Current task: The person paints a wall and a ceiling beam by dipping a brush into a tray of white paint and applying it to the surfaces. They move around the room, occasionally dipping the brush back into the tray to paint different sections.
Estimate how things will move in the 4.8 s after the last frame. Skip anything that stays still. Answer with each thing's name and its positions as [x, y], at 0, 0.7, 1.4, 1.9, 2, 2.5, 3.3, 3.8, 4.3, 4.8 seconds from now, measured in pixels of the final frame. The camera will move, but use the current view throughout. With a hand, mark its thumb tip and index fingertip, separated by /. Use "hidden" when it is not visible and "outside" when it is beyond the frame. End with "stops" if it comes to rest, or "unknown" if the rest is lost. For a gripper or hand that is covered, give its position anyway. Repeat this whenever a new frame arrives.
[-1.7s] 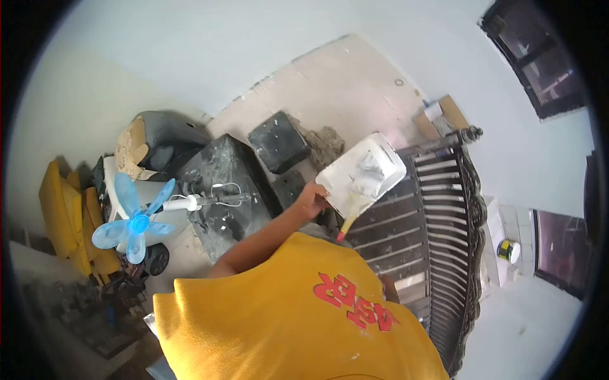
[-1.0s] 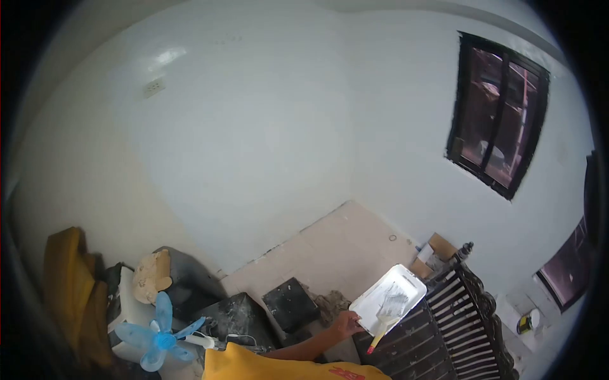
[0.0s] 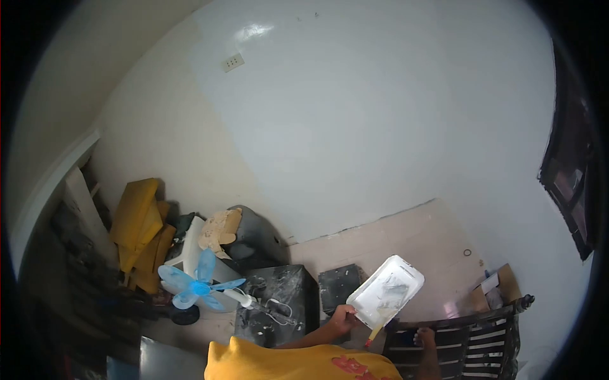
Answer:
white paint tray: [385, 292] [405, 270] [377, 234] [381, 220] [373, 216] [342, 190] [306, 172] [319, 166] [315, 162] [322, 154]
paintbrush with yellow and red handle: [386, 312] [402, 286] [379, 252] [383, 236] [377, 231] [342, 201] [307, 181] [321, 172] [318, 167] [324, 155]
left hand: [351, 313]/[362, 303] [379, 278]/[385, 274] [353, 248]/[361, 245] [354, 235]/[362, 231] [349, 233]/[355, 229] [322, 202]/[328, 199] [288, 177]/[294, 179] [305, 172]/[308, 175] [305, 168]/[305, 172] [312, 163]/[312, 163]
right hand: [417, 331]/[418, 330] [417, 368]/[415, 369] [412, 322]/[411, 322] [416, 299]/[415, 301] [412, 307]/[411, 309] [390, 270]/[389, 272] [376, 222]/[375, 225] [369, 231]/[370, 234] [352, 179]/[353, 173] [324, 162]/[324, 156]

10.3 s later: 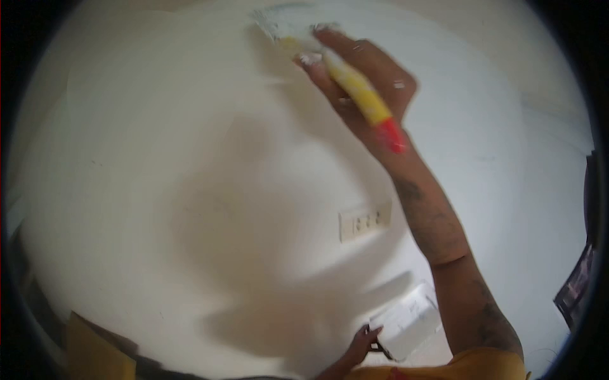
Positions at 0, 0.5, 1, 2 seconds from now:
paintbrush with yellow and red handle: [322, 59] [442, 309] [420, 340] hidden
left hand: [379, 326]/[379, 326] [383, 318]/[387, 315] [372, 331]/[378, 332] [378, 327]/[378, 321]
right hand: [313, 66]/[329, 38] [445, 310]/[450, 302] [482, 295]/[480, 283] [199, 90]/[170, 81]

